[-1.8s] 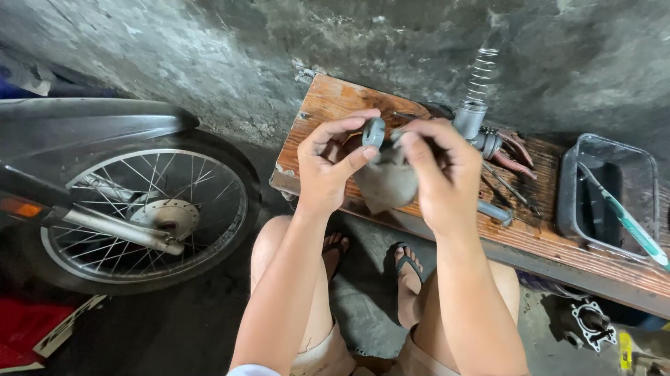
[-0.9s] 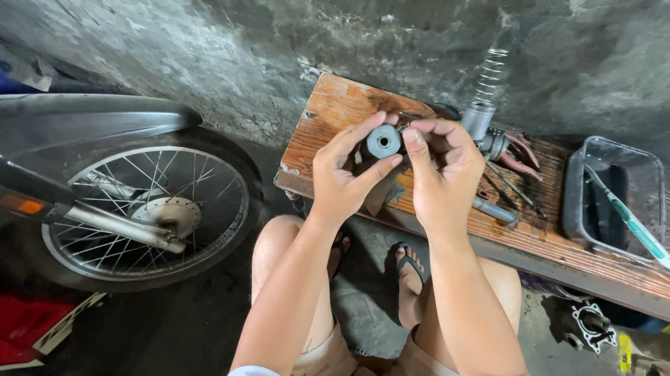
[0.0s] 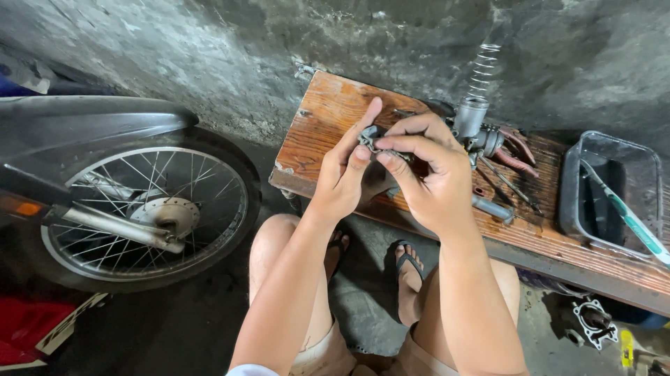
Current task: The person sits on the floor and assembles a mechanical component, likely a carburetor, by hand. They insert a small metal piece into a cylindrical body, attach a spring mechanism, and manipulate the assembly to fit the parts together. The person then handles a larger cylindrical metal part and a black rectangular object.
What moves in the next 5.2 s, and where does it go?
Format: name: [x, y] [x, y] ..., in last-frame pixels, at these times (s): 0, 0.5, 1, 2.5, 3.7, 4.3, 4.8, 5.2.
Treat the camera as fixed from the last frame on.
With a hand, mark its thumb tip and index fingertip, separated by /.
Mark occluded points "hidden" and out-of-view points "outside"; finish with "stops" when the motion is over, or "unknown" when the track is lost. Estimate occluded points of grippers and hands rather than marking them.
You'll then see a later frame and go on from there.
dirty gray rag: [381, 172] [400, 165] [371, 178] [375, 166] [377, 165] [377, 173] [375, 177] [373, 178]
left hand: [363, 149]/[373, 106] [361, 140]/[384, 111] [355, 137]/[368, 110] [389, 152]/[377, 124] [385, 153]/[369, 126] [385, 155]/[364, 124] [378, 149]/[371, 124] [379, 155]/[370, 131]
right hand: [379, 152]/[377, 144] [420, 131]/[426, 120] [362, 163]/[367, 156] [385, 142]/[392, 133] [401, 139]/[401, 135] [398, 140]/[396, 140] [388, 147]/[392, 140] [389, 147]/[394, 144]

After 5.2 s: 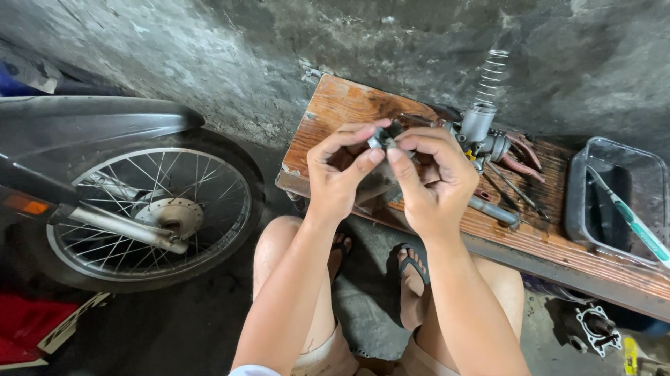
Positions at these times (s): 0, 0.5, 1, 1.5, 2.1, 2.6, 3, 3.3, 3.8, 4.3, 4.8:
round gray metal cap: [380, 138] [378, 137] [366, 134] [376, 144] [417, 126] [401, 141] [395, 138] [405, 139] [394, 138] [394, 139] [397, 144]
dirty gray rag: [379, 178] [378, 177] [388, 170] [368, 183] [360, 151] [374, 166] [374, 165] [376, 175] stops
left hand: [385, 155]/[376, 131] [374, 143]/[368, 123] [351, 138]/[351, 116] [379, 144]/[369, 121] [351, 129]/[361, 115] [386, 151]/[383, 130] [382, 147]/[379, 132] [380, 145]/[386, 130] [382, 144]/[381, 133] stops
right hand: [395, 147]/[400, 144] [386, 154]/[398, 148] [421, 130]/[435, 128] [371, 155]/[382, 134] [425, 132]/[428, 127] [400, 142]/[406, 130] [388, 144]/[396, 125] [399, 145]/[412, 133] [395, 141]/[394, 131] [393, 142]/[392, 135] [393, 147]/[397, 141]

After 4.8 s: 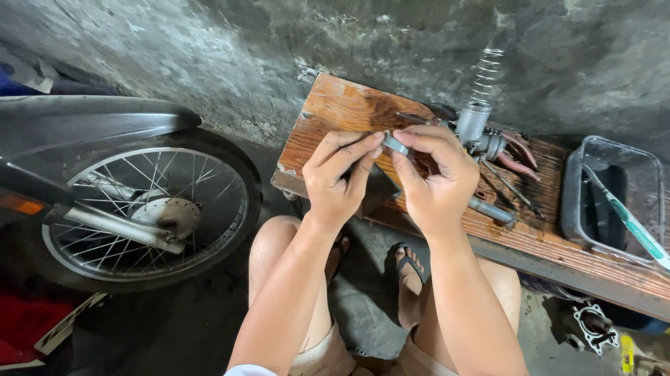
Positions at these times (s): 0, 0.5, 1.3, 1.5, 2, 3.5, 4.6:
left hand: [379, 145]/[380, 136] [378, 144]/[378, 135] [378, 145]/[380, 136] [376, 145]/[379, 136] [388, 150]/[394, 145] [379, 147]/[382, 138] [384, 147]/[383, 140]
right hand: [391, 147]/[395, 140] [394, 145]/[401, 140] [395, 143]/[400, 145] [392, 144]/[397, 147] [396, 144]/[399, 144] [395, 150]/[424, 113] [397, 151]/[425, 116]

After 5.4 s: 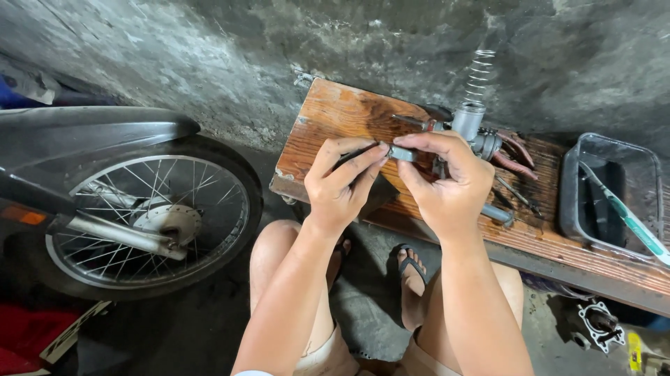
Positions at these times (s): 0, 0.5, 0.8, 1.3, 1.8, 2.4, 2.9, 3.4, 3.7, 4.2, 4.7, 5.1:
round gray metal cap: [401, 154] [397, 154] [401, 155] [406, 151] [401, 152] [392, 150] [411, 155] [552, 143] [549, 157] [563, 164] [593, 199] [579, 212]
dirty gray rag: [377, 186] [377, 186] [377, 186] [363, 178] [345, 150] [346, 162] stops
metal carburetor body with spring: [466, 135] [466, 135] [466, 135] [466, 135] [466, 135] [466, 135] [466, 135] [466, 135] [468, 147] [486, 151] [478, 171] [473, 181]
left hand: [384, 153]/[386, 146] [382, 154]/[383, 148] [385, 153]/[387, 145] [359, 137]/[360, 129] [395, 168]/[383, 126] [401, 173]/[388, 128] [423, 171]/[408, 139] [489, 136]/[455, 99] [496, 132]/[468, 129] [509, 148]/[493, 133] [507, 181]/[518, 147] [478, 196]/[501, 161]
right hand: [394, 153]/[404, 143] [400, 149]/[394, 147] [398, 152]/[406, 147] [404, 145]/[413, 150] [407, 148]/[411, 152] [398, 166]/[411, 139] [402, 171]/[421, 147] [574, 155]/[566, 135] [564, 160]/[557, 147] [573, 174]/[578, 155] [588, 216]/[618, 187] [564, 235]/[610, 198]

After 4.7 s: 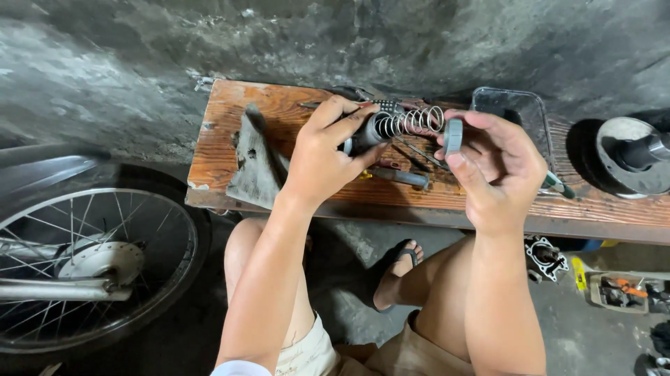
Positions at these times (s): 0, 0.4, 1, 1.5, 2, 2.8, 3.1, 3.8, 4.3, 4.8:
round gray metal cap: [453, 138] [446, 152] [391, 157] [378, 162] [367, 163] [363, 161] [363, 161] [365, 158] [368, 155] [383, 148]
metal carburetor body with spring: [356, 138] [356, 149] [345, 160] [344, 164] [341, 166] [339, 165] [337, 163] [326, 155] [328, 158] [343, 165]
left hand: [386, 141]/[380, 107] [366, 161]/[370, 124] [360, 172]/[357, 140] [365, 173]/[358, 143] [361, 176]/[356, 144] [357, 178]/[354, 146] [349, 177]/[347, 145] [356, 154]/[348, 127] [350, 172]/[336, 131] [355, 163]/[350, 128]
right hand: [453, 154]/[470, 122] [441, 176]/[465, 133] [389, 174]/[396, 145] [380, 176]/[385, 152] [368, 176]/[373, 153] [361, 173]/[368, 151] [364, 175]/[372, 153] [364, 170]/[367, 141] [367, 168]/[369, 139] [384, 159]/[379, 131]

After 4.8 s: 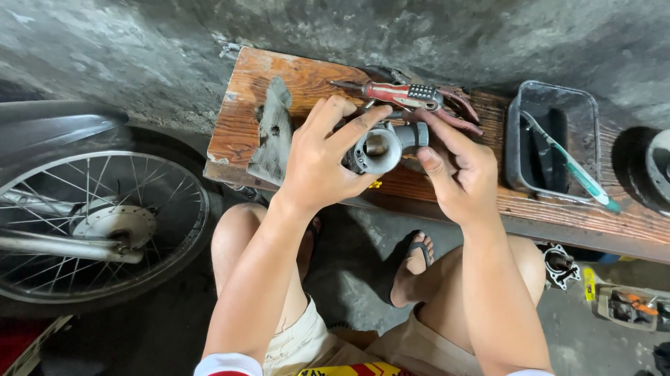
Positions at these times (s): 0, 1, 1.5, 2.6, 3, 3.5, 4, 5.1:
round gray metal cap: [422, 135] [443, 177] [438, 190] [445, 165] [447, 162] [450, 159] hidden [436, 139]
metal carburetor body with spring: [377, 148] [392, 176] [388, 190] [396, 168] [411, 173] [404, 164] [407, 175] [386, 149]
left hand: [389, 148]/[391, 109] [417, 195]/[408, 166] [416, 199]/[413, 182] [423, 187]/[413, 154] [419, 162]/[431, 133] [428, 176]/[423, 128] [412, 158]/[423, 137] [418, 159]/[401, 111]
right hand: [422, 148]/[420, 116] [450, 187]/[425, 142] [439, 201]/[416, 160] [452, 155]/[413, 129] [453, 132]/[411, 138] [463, 142]/[420, 116] [457, 134]/[419, 110] [435, 153]/[434, 121]

